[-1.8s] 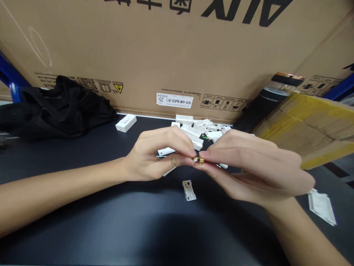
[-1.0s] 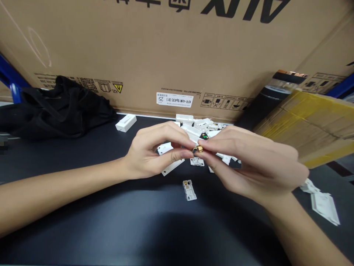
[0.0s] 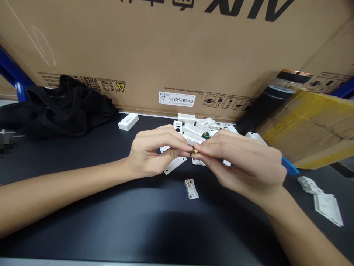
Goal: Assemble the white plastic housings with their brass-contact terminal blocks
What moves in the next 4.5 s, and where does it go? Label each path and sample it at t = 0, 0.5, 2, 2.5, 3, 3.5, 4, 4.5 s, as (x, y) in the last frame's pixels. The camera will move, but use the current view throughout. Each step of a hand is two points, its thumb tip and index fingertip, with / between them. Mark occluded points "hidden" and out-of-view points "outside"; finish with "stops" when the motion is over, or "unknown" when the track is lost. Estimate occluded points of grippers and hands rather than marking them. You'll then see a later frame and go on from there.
small brass contact clip: (195, 151) (193, 150) (195, 150) (196, 149) (195, 151) (201, 155) (201, 172) (196, 178)
white terminal block with brass contacts: (191, 189) (191, 189) (191, 189) (191, 189) (191, 189) (191, 189) (192, 181) (190, 182)
left hand: (192, 154)/(195, 154) (189, 150)/(195, 152) (188, 155)/(187, 153) (195, 151)/(190, 157) (196, 154)/(190, 160) (192, 176)/(193, 168) (190, 186)/(188, 175) (190, 187)/(188, 179)
right hand: (199, 152)/(194, 160) (200, 150)/(195, 158) (199, 151)/(195, 155) (203, 153)/(200, 157) (202, 154)/(200, 156) (204, 156)/(209, 158) (207, 172)/(206, 177) (204, 176)/(199, 185)

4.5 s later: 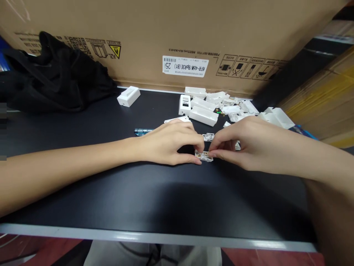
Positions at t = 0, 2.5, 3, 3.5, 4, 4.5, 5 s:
white terminal block with brass contacts: (204, 156) (206, 158) (210, 139) (213, 133) (210, 129) (213, 126) (214, 126)
left hand: (201, 164)/(199, 156) (200, 160)/(204, 161) (203, 138)/(207, 134) (204, 134)/(208, 130) (203, 130)/(209, 128) (205, 131)/(208, 128) (210, 128)/(211, 114)
right hand: (218, 152)/(211, 161) (214, 151)/(211, 153) (228, 152)/(218, 143) (221, 133)/(227, 140) (220, 128)/(225, 139) (221, 126)/(224, 131) (231, 125)/(235, 141)

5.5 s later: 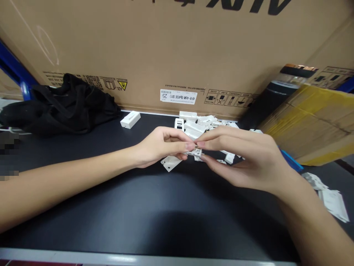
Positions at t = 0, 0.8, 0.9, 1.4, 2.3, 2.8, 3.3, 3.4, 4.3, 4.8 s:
white terminal block with brass contacts: (194, 151) (193, 146) (192, 146) (190, 179) stops
blue screwdriver: (141, 153) (141, 153) (141, 153) (141, 153) (141, 153) (141, 153) (141, 154) (139, 150) (134, 141) (133, 136)
left hand: (197, 147)/(195, 146) (190, 145)/(192, 138) (189, 144)/(191, 137) (191, 177)/(190, 178) (180, 159)/(185, 152) (163, 154)/(167, 152) (147, 155)/(153, 149) (142, 152)/(148, 147) (160, 173)/(164, 161) (163, 167)/(166, 155)
right hand: (207, 154)/(204, 157) (194, 149)/(208, 151) (194, 146)/(208, 151) (202, 163)/(199, 166) (209, 148)/(210, 154) (203, 163)/(198, 159) (223, 161)/(222, 155) (223, 166)/(223, 161) (234, 137)/(254, 136) (212, 140)/(245, 138)

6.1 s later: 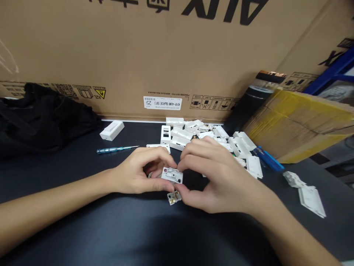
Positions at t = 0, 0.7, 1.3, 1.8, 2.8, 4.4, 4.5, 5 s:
empty white terminal block: (172, 175) (171, 164) (171, 164) (169, 163) (167, 165) (166, 164) (166, 164) (164, 151)
tiny metal part: hidden hidden hidden hidden hidden (172, 164) (172, 164) (186, 145)
left hand: (172, 189)/(174, 168) (175, 171)/(170, 162) (175, 170)/(171, 161) (175, 169)/(170, 161) (174, 173)/(169, 163) (173, 177)/(168, 163) (173, 177)/(169, 162) (170, 159)/(166, 148)
right hand: (177, 183)/(181, 176) (222, 131)/(210, 126) (214, 126)/(211, 126) (211, 125)/(211, 126) (203, 127)/(213, 123) (174, 167)/(171, 166) (176, 169)/(173, 167) (191, 149)/(188, 147)

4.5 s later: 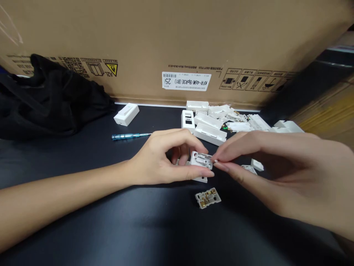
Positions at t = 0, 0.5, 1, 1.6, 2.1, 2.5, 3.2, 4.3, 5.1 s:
empty white terminal block: (201, 160) (197, 142) (196, 143) (200, 157) (199, 156) (199, 156) (199, 156) (200, 158) (201, 161)
tiny metal part: (213, 162) (234, 136) hidden hidden hidden hidden hidden hidden hidden
left hand: (214, 179)/(205, 159) (205, 153)/(199, 139) (203, 151)/(197, 139) (211, 173)/(205, 154) (210, 172)/(201, 153) (209, 172)/(200, 153) (209, 172)/(198, 152) (209, 175)/(202, 155) (210, 176)/(202, 157)
right hand: (220, 170)/(219, 168) (243, 142)/(239, 139) unknown

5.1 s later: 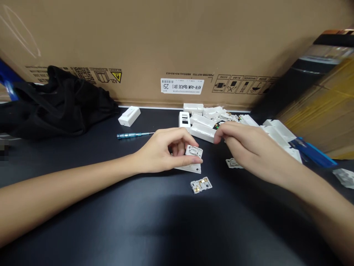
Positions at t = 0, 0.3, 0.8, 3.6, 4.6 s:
empty white terminal block: (194, 152) (194, 151) (194, 151) (210, 153) (203, 153)
tiny metal part: hidden hidden hidden (218, 152) (208, 150)
left hand: (201, 164)/(195, 150) (202, 164)/(196, 149) (201, 163)/(196, 148) (223, 173)/(216, 146) (214, 173)/(213, 149)
right hand: (226, 137)/(217, 145) (218, 141)/(208, 144) (208, 147)/(208, 147) (220, 154)/(218, 161) (217, 151)/(218, 164)

